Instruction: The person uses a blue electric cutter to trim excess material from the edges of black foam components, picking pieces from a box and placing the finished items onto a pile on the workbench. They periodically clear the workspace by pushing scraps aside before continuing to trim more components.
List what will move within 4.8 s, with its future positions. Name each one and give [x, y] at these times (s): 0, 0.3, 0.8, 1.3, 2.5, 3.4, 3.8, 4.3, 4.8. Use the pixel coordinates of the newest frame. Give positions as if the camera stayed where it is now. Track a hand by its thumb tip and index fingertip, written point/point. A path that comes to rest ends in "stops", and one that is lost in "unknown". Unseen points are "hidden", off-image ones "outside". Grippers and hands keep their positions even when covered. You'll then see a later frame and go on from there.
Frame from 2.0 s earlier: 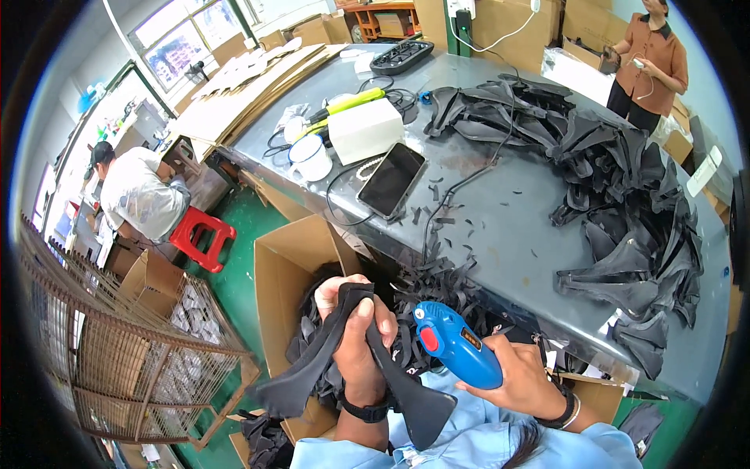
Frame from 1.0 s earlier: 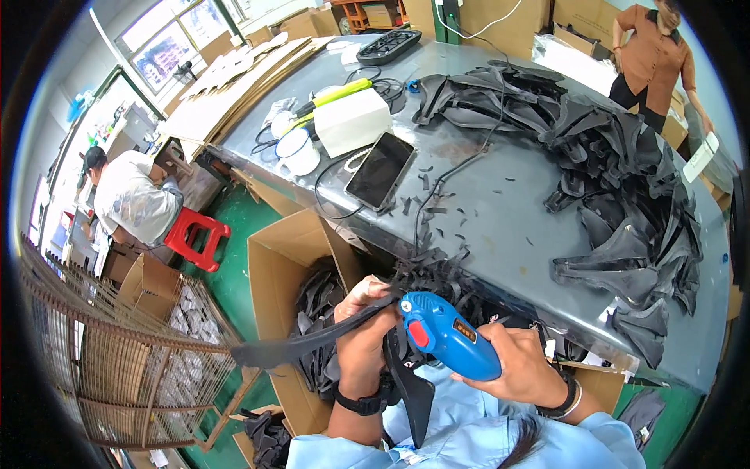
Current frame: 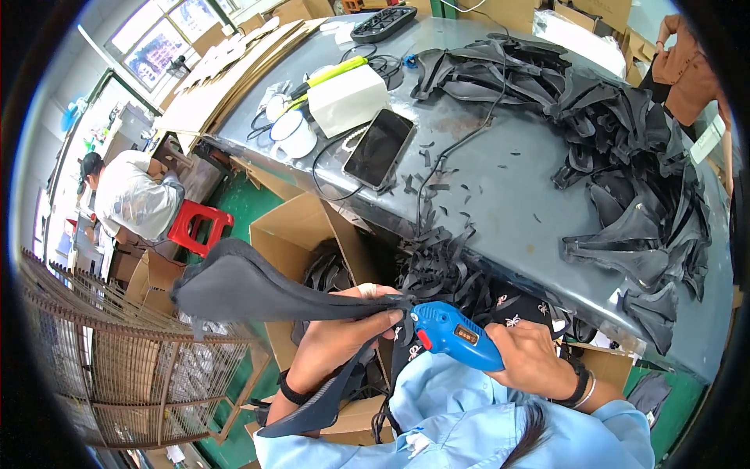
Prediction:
blue electric cutter: [456, 335] [448, 344] [452, 329] [446, 331] [459, 320] [472, 305] [472, 306] [464, 320] [473, 305]
black forked foam piece: [311, 307] [321, 310] [341, 299] [360, 314] [401, 333] [357, 296] [356, 303] [332, 281] [301, 336]
left hand: [397, 314]/[398, 298] [408, 317]/[417, 294] [323, 290]/[301, 258] [353, 309]/[327, 287] [431, 349]/[437, 299] [364, 312]/[355, 280] [378, 313]/[372, 282] [387, 293]/[382, 278] [314, 325]/[318, 321]
right hand: [484, 369]/[490, 336] [477, 379]/[480, 341] [474, 364]/[481, 331] [456, 375]/[474, 335] [472, 363]/[486, 322] [469, 344]/[505, 303] [473, 343]/[510, 302] [471, 351]/[504, 311] [464, 380]/[479, 332]

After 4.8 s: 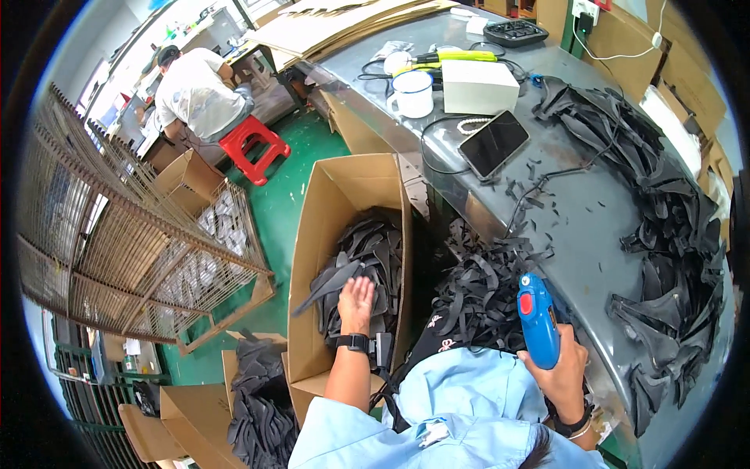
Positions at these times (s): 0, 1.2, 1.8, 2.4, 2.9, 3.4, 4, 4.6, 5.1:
blue electric cutter: [538, 320] [626, 321] [579, 279] [537, 292] [577, 280] [556, 286] [566, 302] [542, 323] [523, 325]
black forked foam piece: [650, 332] [623, 245] [568, 246] [546, 241] [559, 254] [561, 237] [561, 264] [538, 272] [533, 260]
left hand: [350, 280]/[355, 278] [597, 283]/[602, 275] [546, 327]/[533, 324] [516, 332]/[511, 330] [534, 325]/[529, 337] [528, 341]/[519, 338] [516, 285]/[528, 291] [470, 252]/[493, 226] [469, 301]/[467, 243]
right hand: [502, 386]/[531, 346] [586, 340]/[612, 337] [562, 315]/[587, 302] [546, 326]/[570, 309] [559, 318]/[581, 301] [547, 325]/[572, 304] [552, 341]/[573, 320] [523, 357]/[560, 326] [506, 369]/[546, 335]

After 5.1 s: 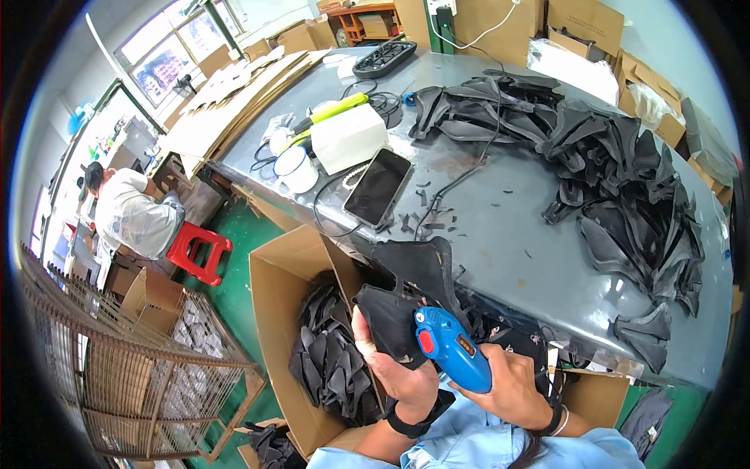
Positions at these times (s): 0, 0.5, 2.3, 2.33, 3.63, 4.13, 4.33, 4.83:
black forked foam piece: [404, 305] [427, 299] [346, 346] [342, 344] [334, 351] [309, 304] [328, 303] [364, 330]
left hand: [366, 357]/[357, 303] [402, 366]/[392, 311] [344, 345]/[364, 297] [339, 337]/[363, 294] [395, 325]/[379, 294] [403, 321]/[407, 300] [402, 330]/[416, 305] [434, 317]/[431, 298]
right hand: [452, 393]/[482, 348] [455, 386]/[486, 340] [457, 389]/[487, 344] [458, 388]/[489, 344] [462, 396]/[479, 355] [469, 398]/[481, 359] [470, 397]/[482, 358] [466, 408]/[477, 361]

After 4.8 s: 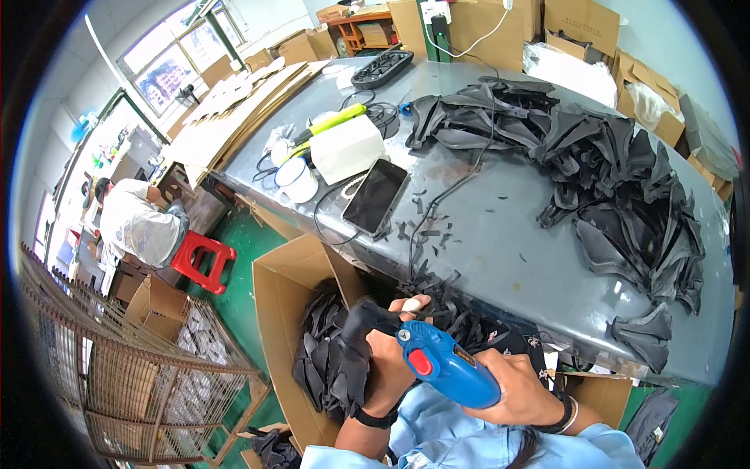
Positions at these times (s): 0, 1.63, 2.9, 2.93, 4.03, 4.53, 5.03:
blue electric cutter: [449, 365] [453, 353] [446, 363] [446, 364] [442, 354] [444, 360] [460, 312]
black forked foam piece: [361, 334] [360, 352] [333, 335] [332, 341] [367, 347] [374, 336] [442, 371]
left hand: [428, 321]/[425, 303] [382, 327]/[377, 304] [409, 349]/[419, 320] [399, 345]/[406, 311] [381, 333]/[357, 308] [393, 338]/[397, 309] [453, 387]/[465, 341]
right hand: [460, 409]/[469, 363] [470, 389]/[480, 352] [468, 395]/[475, 364] [469, 392]/[476, 362] [453, 391]/[464, 357] [457, 389]/[474, 354] [461, 359]/[483, 320]

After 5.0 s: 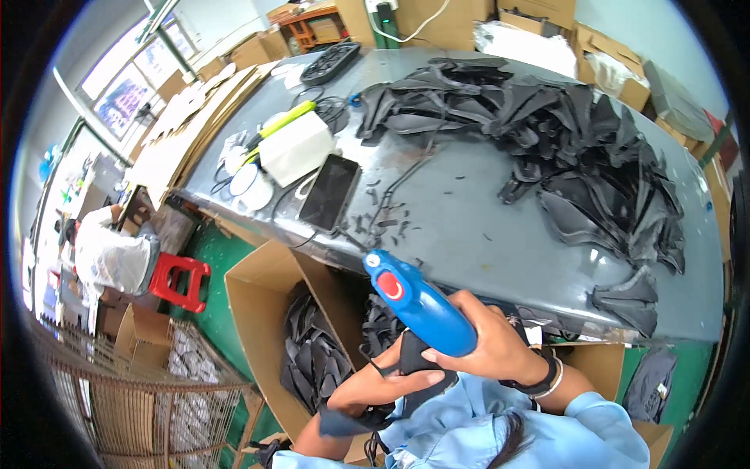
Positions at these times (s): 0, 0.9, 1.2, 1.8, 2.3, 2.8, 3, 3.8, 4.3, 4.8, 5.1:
blue electric cutter: [421, 304] [421, 333] [427, 333] [427, 341] [442, 328] [422, 350] [429, 360] [486, 295] [438, 325] [425, 335] [447, 293]
black forked foam piece: [412, 366] [314, 331] [315, 323] [290, 313] [292, 344] hidden hidden hidden hidden hidden hidden
black forked foam piece: [579, 220] [579, 220] [579, 220] [579, 220] [579, 220] [579, 220] [579, 220] [475, 248] [386, 280] [379, 287] [379, 306]
left hand: [428, 380]/[435, 332] [325, 347]/[315, 317] [324, 345]/[324, 316] [337, 330]/[341, 308] [294, 349]/[297, 345] [370, 297]/[377, 291] [485, 243]/[486, 246] [439, 257]/[440, 239] [367, 310]/[350, 287] [383, 334]/[356, 307] [363, 333]/[345, 305]
right hand: [430, 352]/[446, 309] [426, 385]/[448, 334] [433, 384]/[452, 333] [440, 395]/[449, 350] [453, 423]/[439, 388] [441, 404]/[439, 371] [448, 385]/[460, 353] [478, 329]/[504, 304] [452, 359]/[464, 329] [440, 370]/[450, 339] [438, 347]/[468, 308]

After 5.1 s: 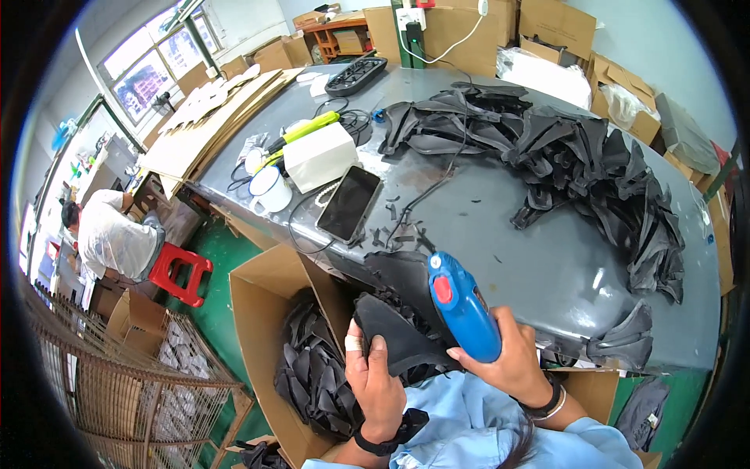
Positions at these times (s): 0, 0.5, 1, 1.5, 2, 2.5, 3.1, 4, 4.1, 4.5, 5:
blue electric cutter: [464, 307] [430, 353] [457, 303] [472, 271] [434, 346] [426, 353] [433, 353] [428, 355] [426, 355] [426, 357] [418, 366]
black forked foam piece: [401, 314] [371, 304] [412, 323] [411, 360] [316, 369] [315, 367] [293, 357] [304, 360] [301, 359] [288, 324] [316, 332]
left hand: [381, 340]/[365, 311] [378, 346]/[352, 320] [397, 347]/[390, 322] [454, 376]/[463, 358] [318, 350]/[325, 300] [327, 353]/[330, 308] [334, 331]/[336, 306] [357, 332]/[343, 308] [358, 332]/[344, 309] [369, 333]/[370, 310] [410, 339]/[405, 316]
right hand: [451, 359]/[483, 324] [445, 386]/[458, 356] [448, 359]/[475, 319] [457, 334]/[475, 291] [431, 389]/[457, 351] [436, 391]/[454, 357] [449, 384]/[459, 353] [443, 387]/[454, 356] [442, 388]/[453, 357] [452, 387]/[458, 359] [426, 410]/[443, 370]

